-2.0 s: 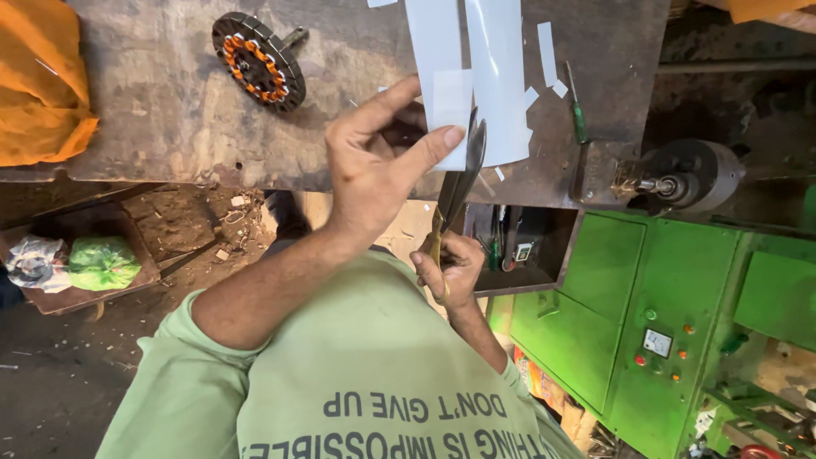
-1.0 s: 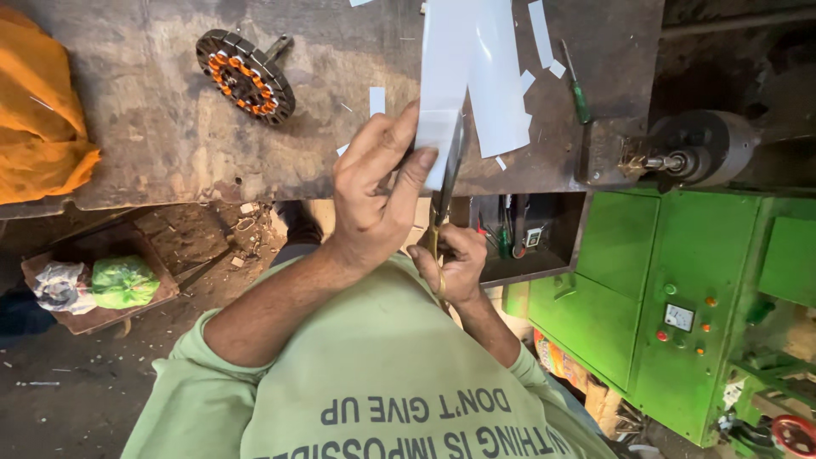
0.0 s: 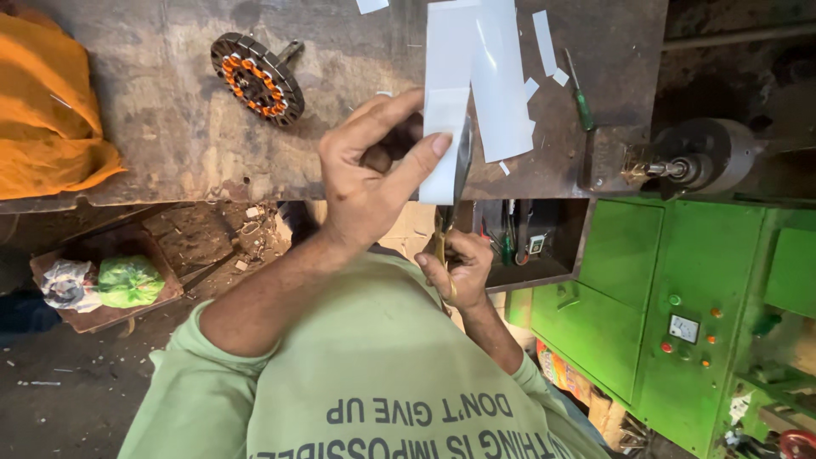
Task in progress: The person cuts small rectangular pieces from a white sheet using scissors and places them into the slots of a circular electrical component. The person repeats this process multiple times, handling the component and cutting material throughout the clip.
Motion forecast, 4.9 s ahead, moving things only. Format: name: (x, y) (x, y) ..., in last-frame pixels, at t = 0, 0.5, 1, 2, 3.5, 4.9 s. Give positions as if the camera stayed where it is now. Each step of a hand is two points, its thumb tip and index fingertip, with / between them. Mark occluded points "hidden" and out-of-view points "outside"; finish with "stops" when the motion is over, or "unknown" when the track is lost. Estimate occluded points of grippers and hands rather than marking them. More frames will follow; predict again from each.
brass-handled scissors: (445, 217) (447, 216) (441, 214) (449, 213) (470, 195) (405, 221)
white insulation strip: (447, 102) (447, 122) (435, 126) (440, 151) (413, 131) (397, 140)
left hand: (440, 140)/(432, 91) (441, 155)/(432, 108) (434, 162)/(423, 119) (436, 136)/(424, 95) (370, 191)/(373, 186) (344, 191)/(339, 180)
right hand: (419, 253)/(429, 257) (422, 253)/(435, 245) (418, 242)/(433, 245) (422, 248)/(436, 242) (458, 234)/(462, 244) (413, 249)/(426, 260)

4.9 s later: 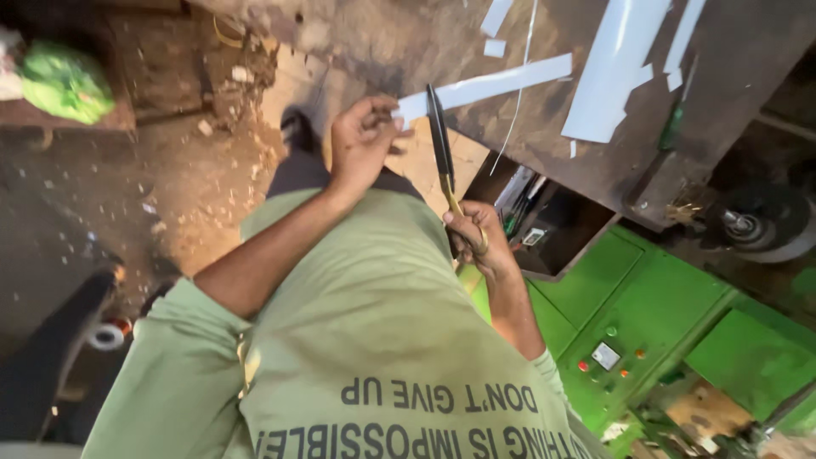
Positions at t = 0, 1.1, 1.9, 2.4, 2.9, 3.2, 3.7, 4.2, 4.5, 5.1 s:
brass-handled scissors: (446, 179) (443, 207) (429, 184) (439, 182) (436, 179) (443, 198) (425, 182) (438, 179) (443, 174) (434, 178)
white insulation strip: (485, 87) (472, 70) (460, 73) (463, 70) (447, 73) (445, 74) (438, 79) (444, 75) (444, 75) (436, 82)
left hand: (397, 120)/(394, 103) (389, 106)/(386, 94) (395, 97)/(391, 85) (374, 130)/(382, 118) (389, 103)/(384, 92) (387, 100)/(384, 89) (390, 100)/(387, 91) (396, 81)/(395, 77) (386, 123)/(398, 112) (390, 106)/(382, 91)
right hand: (445, 212)/(453, 228) (458, 238)/(453, 247) (428, 225)/(440, 233) (445, 219)/(445, 226) (439, 214)/(442, 226) (454, 229)/(452, 238) (428, 222)/(437, 231) (432, 217)/(441, 227) (441, 214)/(446, 224) (433, 214)/(444, 227)

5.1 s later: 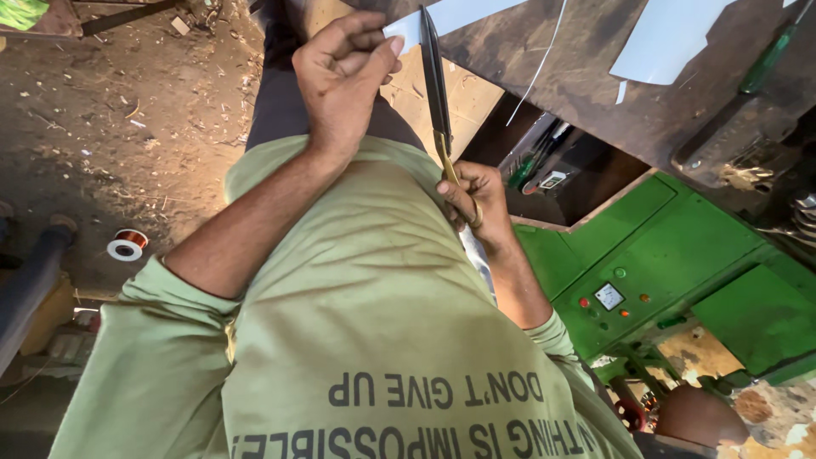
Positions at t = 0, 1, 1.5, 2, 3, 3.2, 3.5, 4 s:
brass-handled scissors: (442, 138) (432, 138) (430, 139) (455, 131) (446, 164) (440, 156) (430, 141) (454, 128)
white insulation strip: (456, 13) (435, 20) (434, 22) (442, 17) (441, 19) (444, 21) (449, 21) (472, 18)
left hand: (391, 45)/(381, 20) (388, 29)/(386, 20) (393, 32)/(392, 24) (392, 71)/(403, 60) (387, 39)/(381, 25) (388, 39)/(383, 24) (391, 42)/(385, 29) (402, 6)/(396, 7)
right hand: (437, 183)/(449, 198) (440, 191)/(441, 197) (424, 189)/(435, 195) (449, 179)/(451, 188) (459, 207)/(455, 212) (457, 204)/(450, 208) (438, 195)/(442, 201) (442, 177)/(448, 189)

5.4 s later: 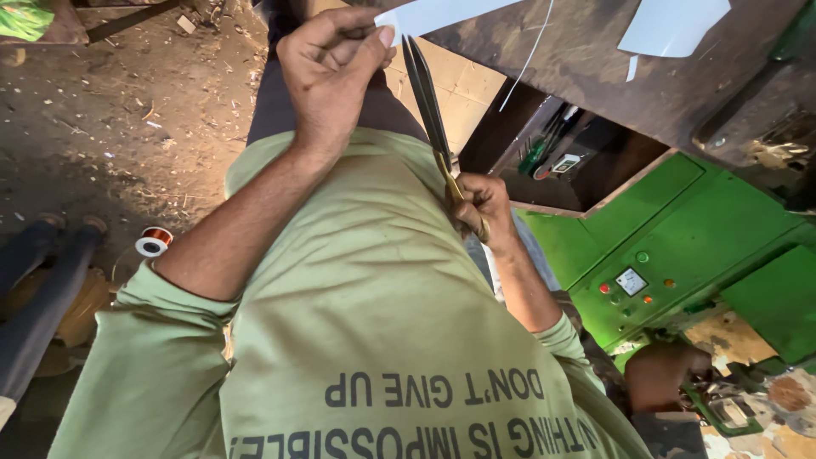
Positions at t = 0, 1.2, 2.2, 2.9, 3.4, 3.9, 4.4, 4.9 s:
brass-handled scissors: (442, 156) (460, 124) (447, 159) (437, 133) (643, 105) (741, 133) stops
round copper-wound stator with shaft: hidden hidden hidden hidden outside (556, 1) outside (544, 46)
white insulation strip: (446, 10) outside outside outside (599, 106) stops
left hand: (384, 33)/(379, 13) (396, 65)/(411, 49) (392, 24)/(388, 7) (406, 24)/(403, 7) (422, 20)/outside (533, 24)/outside (540, 1)/outside (536, 63)/(573, 18)
right hand: (458, 207)/(457, 211) (454, 171)/(455, 185) (456, 204)/(455, 209) (426, 186)/(439, 195) (574, 133)/(585, 130) (488, 143)/(539, 109) (517, 119)/(524, 100) (537, 76)/(547, 65)

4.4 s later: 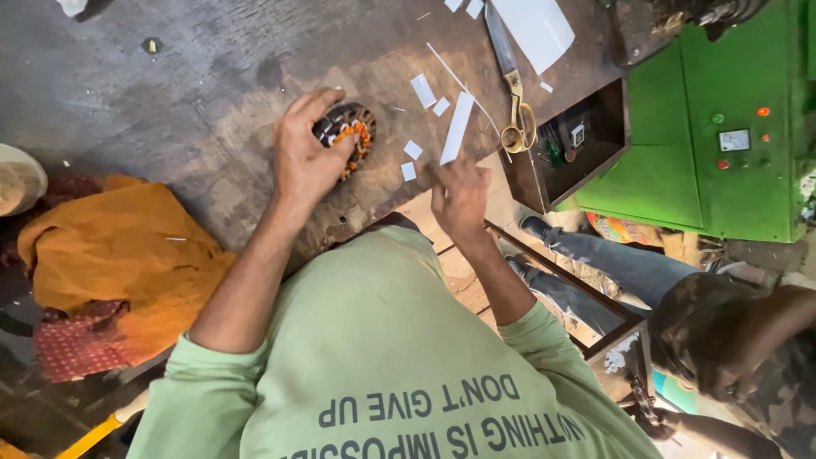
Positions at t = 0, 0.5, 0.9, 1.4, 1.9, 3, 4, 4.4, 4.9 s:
round copper-wound stator with shaft: (342, 138) (359, 153) (359, 152) (356, 152) (353, 151) (344, 144) (340, 147) (335, 153) (336, 153)
small white insulation piece: (413, 149) hidden hidden hidden (430, 151) (365, 133) hidden hidden hidden
small white insulation piece: (408, 171) (408, 171) (408, 171) (408, 171) (408, 171) hidden (405, 204) (402, 185) (398, 156)
left hand: (346, 136)/(340, 94) (365, 161)/(357, 133) (364, 158)/(359, 135) (369, 155)/(357, 140) (369, 148)/(351, 135) (352, 150)/(334, 127) (350, 141)/(331, 132) (340, 145)/(323, 141) (342, 148)/(330, 141)
right hand: (439, 182)/(431, 169) (385, 163)/(385, 154) (379, 149)/(383, 157) (379, 156)/(381, 148) (427, 204)/(429, 163) (369, 145)/(370, 144) (414, 217)/(403, 213) (413, 186)/(406, 180) (402, 159)/(404, 148)

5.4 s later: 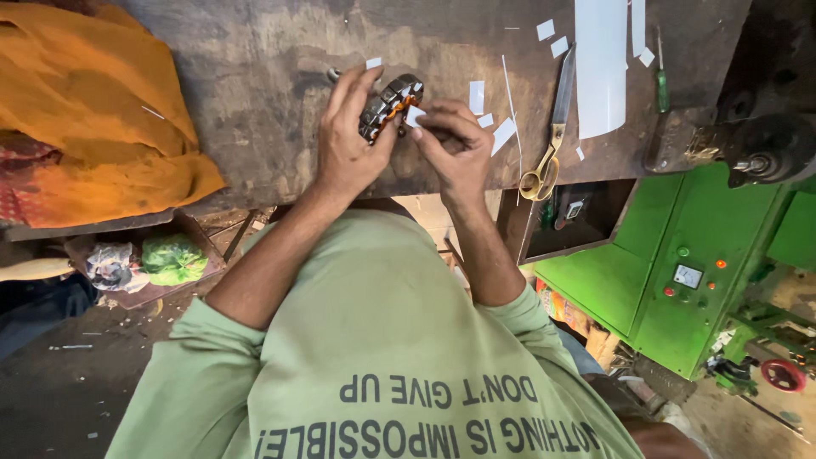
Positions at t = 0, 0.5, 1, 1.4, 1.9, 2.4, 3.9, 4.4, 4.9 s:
round copper-wound stator with shaft: (390, 107) (394, 96) (379, 95) (384, 99) (386, 102) (381, 89) (387, 125) (380, 109) (382, 104)
small white insulation piece: (416, 116) (408, 93) hidden hidden hidden hidden hidden hidden hidden
small white insulation piece: (560, 47) (560, 47) (560, 47) (560, 47) (546, 44) (416, 126) (426, 107) (405, 108) (401, 93)
left hand: (392, 120)/(379, 66) (395, 105)/(396, 70) (390, 102)/(386, 78) (393, 97)/(379, 83) (399, 104)/(381, 86) (395, 92)/(381, 79) (396, 149)/(380, 79) (381, 125)/(385, 82) (382, 119)/(386, 78)
right hand: (415, 132)/(421, 120) (411, 101)/(413, 99) (392, 102)/(398, 93) (544, 56)/(551, 44) (532, 49)/(544, 35) (421, 137)/(426, 126) (433, 123)/(440, 114) (397, 132)/(403, 123) (400, 114)/(403, 114)

